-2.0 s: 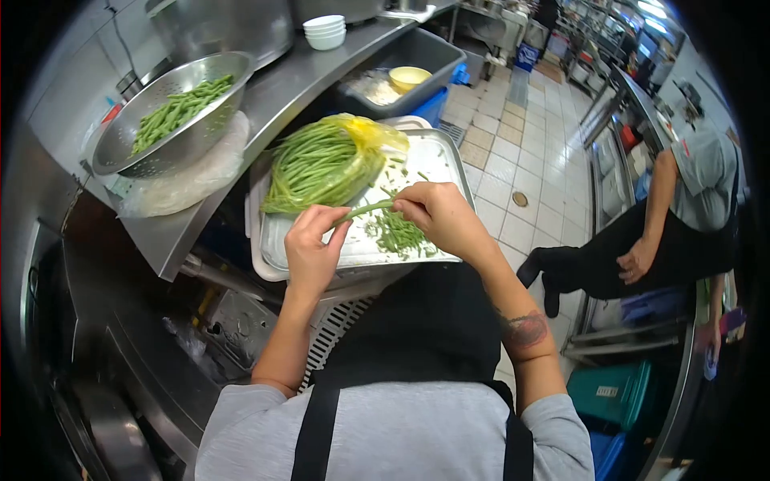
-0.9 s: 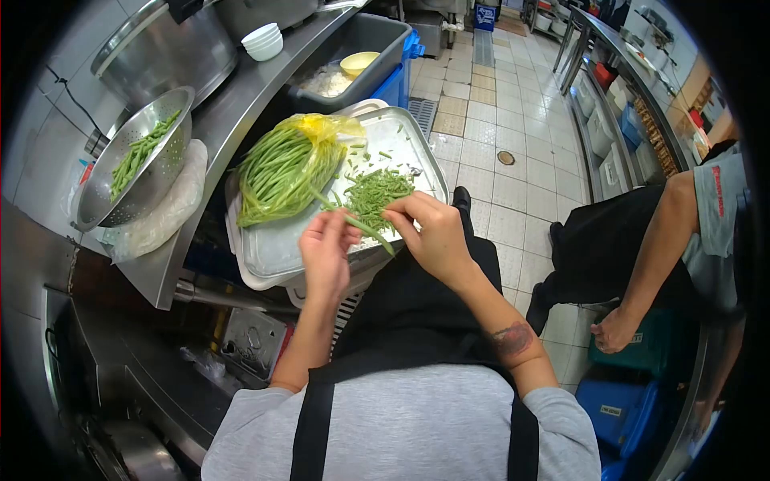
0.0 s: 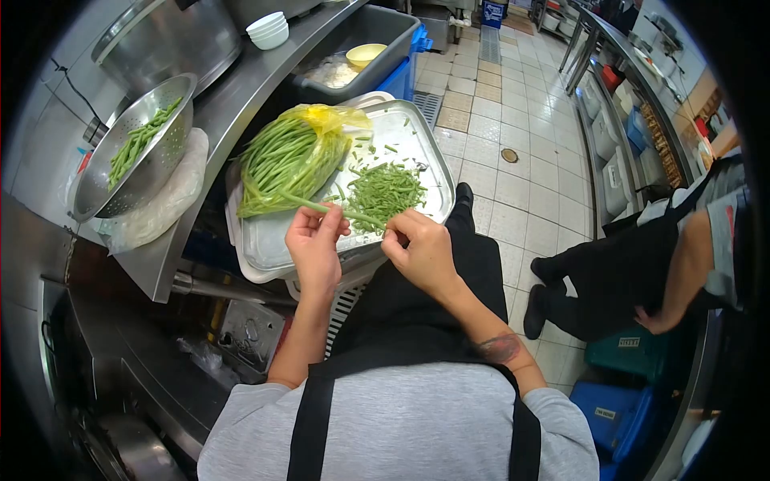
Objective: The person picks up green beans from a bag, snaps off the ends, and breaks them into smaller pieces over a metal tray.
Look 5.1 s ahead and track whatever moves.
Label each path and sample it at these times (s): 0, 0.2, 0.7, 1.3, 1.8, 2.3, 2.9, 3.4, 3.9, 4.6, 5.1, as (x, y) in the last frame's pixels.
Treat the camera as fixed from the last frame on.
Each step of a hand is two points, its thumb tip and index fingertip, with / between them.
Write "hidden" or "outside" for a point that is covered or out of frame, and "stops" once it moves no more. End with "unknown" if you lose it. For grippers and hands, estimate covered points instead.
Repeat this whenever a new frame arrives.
green bean: (332, 210) (365, 250) (346, 220) (356, 224) (352, 223) (371, 244) (364, 234) (367, 235) (382, 255) (391, 250) (405, 277)
left hand: (334, 210)/(330, 204) (385, 241)/(375, 237) (353, 222)/(349, 216) (347, 220)/(357, 210) (355, 227)/(357, 206) (375, 255)/(390, 233) (369, 243)/(373, 221) (361, 228)/(363, 213) (375, 235)/(376, 230) (392, 253)/(391, 247) (402, 258)/(400, 240)
right hand: (391, 233)/(393, 232) (398, 226)/(402, 229) (411, 228)/(412, 231) (415, 235)/(413, 233) (408, 247)/(404, 243) (424, 224)/(418, 223) (387, 240)/(373, 240) (387, 261)/(377, 264) (388, 258)/(372, 260) (394, 263)/(376, 258) (410, 248)/(391, 260)

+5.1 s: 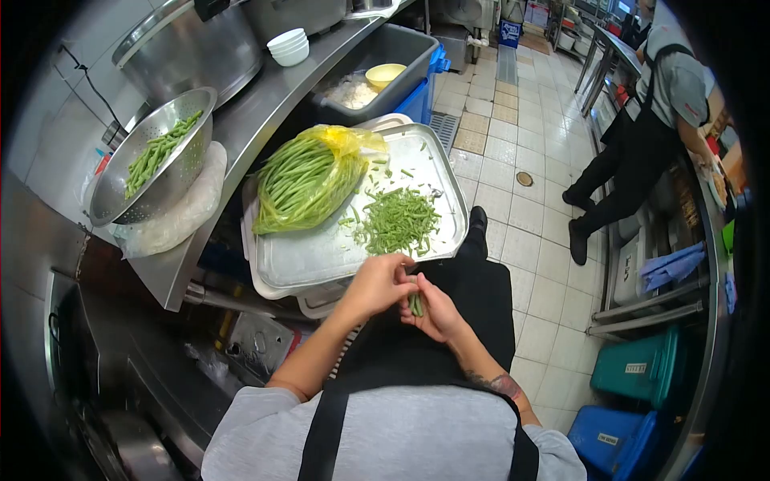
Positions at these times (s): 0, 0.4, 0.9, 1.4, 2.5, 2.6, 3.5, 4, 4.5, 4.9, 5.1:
green bean: (415, 303) (425, 317) (435, 296) (448, 269) (478, 249) (454, 235) (405, 295) hidden hidden hidden hidden
green bean: hidden hidden (300, 180) (410, 267) (342, 228) (341, 233) (380, 270) (386, 259) (388, 266) (405, 271) (429, 267)
left hand: (413, 285)/(412, 266) (310, 169)/(309, 167) (309, 165)/(311, 159) (407, 275)/(410, 269) (322, 216)/(332, 213) (319, 218)/(331, 216) (376, 245)/(387, 250) (373, 241)/(384, 244) (380, 240)/(392, 241) (405, 261)/(411, 263) (436, 274)/(440, 273)
right hand: (422, 274)/(402, 286) (413, 293)/(418, 307) (410, 287)/(419, 302) (428, 265)/(429, 256) (457, 230)/(457, 221) (437, 225)/(439, 213) (395, 285)/(388, 279) (404, 233)/(398, 249) (394, 258)/(384, 263) (407, 265)/(406, 280) (406, 286)/(404, 303)

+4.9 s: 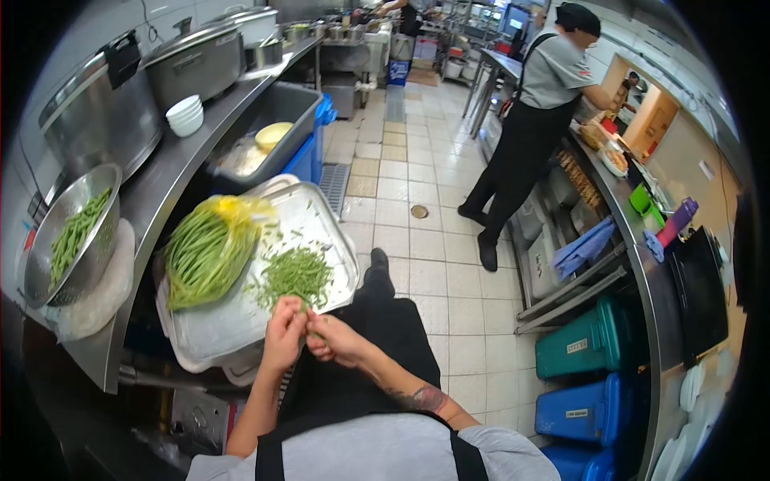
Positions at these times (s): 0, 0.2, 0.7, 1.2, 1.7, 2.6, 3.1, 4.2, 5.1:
green bean: (306, 325) (326, 317) (341, 350) hidden hidden hidden hidden hidden hidden
green bean: hidden hidden hidden hidden hidden hidden (293, 360) (280, 324) (234, 322)
left hand: (304, 316)/(310, 317) (331, 322)/(335, 321) (338, 362)/(331, 349) (217, 256)/(215, 254) (214, 253)/(213, 249) (260, 258)/(261, 251) (327, 359)/(323, 357) (249, 299)/(259, 299) (198, 301)/(208, 297)
right hand: (307, 319)/(309, 333) (312, 338)/(315, 354) (346, 330)/(330, 341) (350, 349)/(350, 360) (346, 354)/(348, 362) (352, 350)/(359, 360) (338, 358)/(345, 355) (333, 312)/(333, 326) (282, 336)/(278, 330)

